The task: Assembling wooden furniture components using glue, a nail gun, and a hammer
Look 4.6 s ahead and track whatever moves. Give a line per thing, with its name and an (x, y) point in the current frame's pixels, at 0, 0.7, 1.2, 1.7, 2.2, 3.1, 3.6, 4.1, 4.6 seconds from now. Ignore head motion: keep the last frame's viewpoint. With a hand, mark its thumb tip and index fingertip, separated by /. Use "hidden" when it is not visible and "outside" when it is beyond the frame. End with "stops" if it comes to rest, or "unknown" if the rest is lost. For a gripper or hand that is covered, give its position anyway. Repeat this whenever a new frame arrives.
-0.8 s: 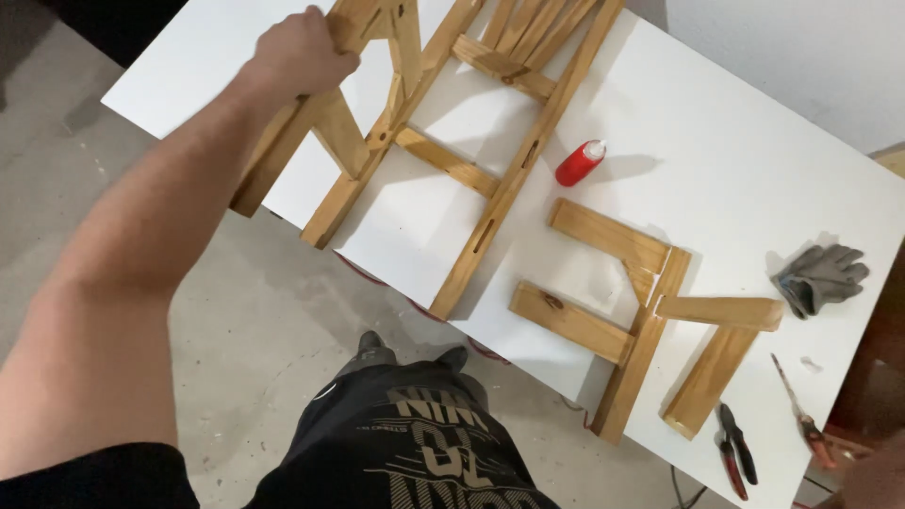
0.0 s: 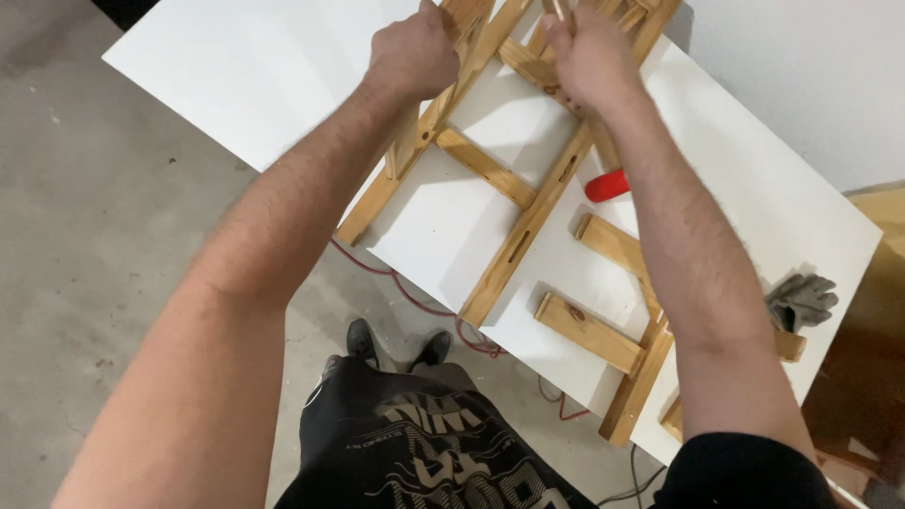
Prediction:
hammer with wooden handle: (577, 57) (581, 42) (622, 45) (573, 59) (519, 112) (467, 143) (516, 138) (558, 66) (572, 41)
left hand: (440, 52)/(429, 28) (432, 45)/(427, 28) (439, 51)/(431, 35) (429, 53)/(431, 47) (391, 130)/(365, 118) (394, 121)/(371, 109) (410, 122)/(383, 103) (444, 42)/(438, 29) (448, 35)/(431, 24)
right hand: (553, 15)/(560, 44) outside/(556, 26) (550, 7)/(558, 41) (545, 21)/(546, 47) (503, 109)/(521, 141) (459, 135)/(491, 156) (498, 120)/(509, 141) (526, 9)/(540, 44) (550, 6)/(548, 51)

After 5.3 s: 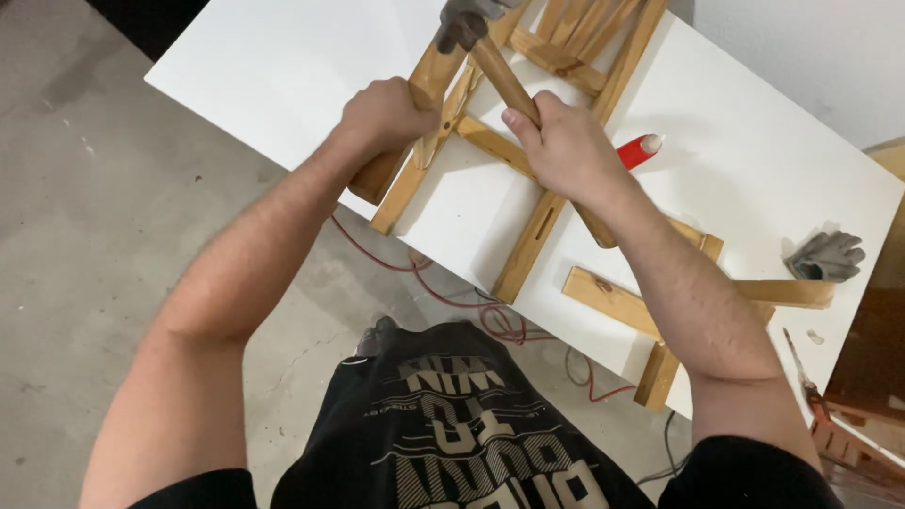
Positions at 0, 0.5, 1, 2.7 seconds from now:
hammer with wooden handle: (523, 110) (531, 111) (578, 91) (753, 384)
left hand: (425, 120)/(414, 124) (428, 115)/(417, 118) (486, 57)/(452, 34) unknown
right hand: (509, 107)/(541, 134) (494, 115)/(522, 130) (560, 64)/(567, 90) (733, 392)/(744, 397)

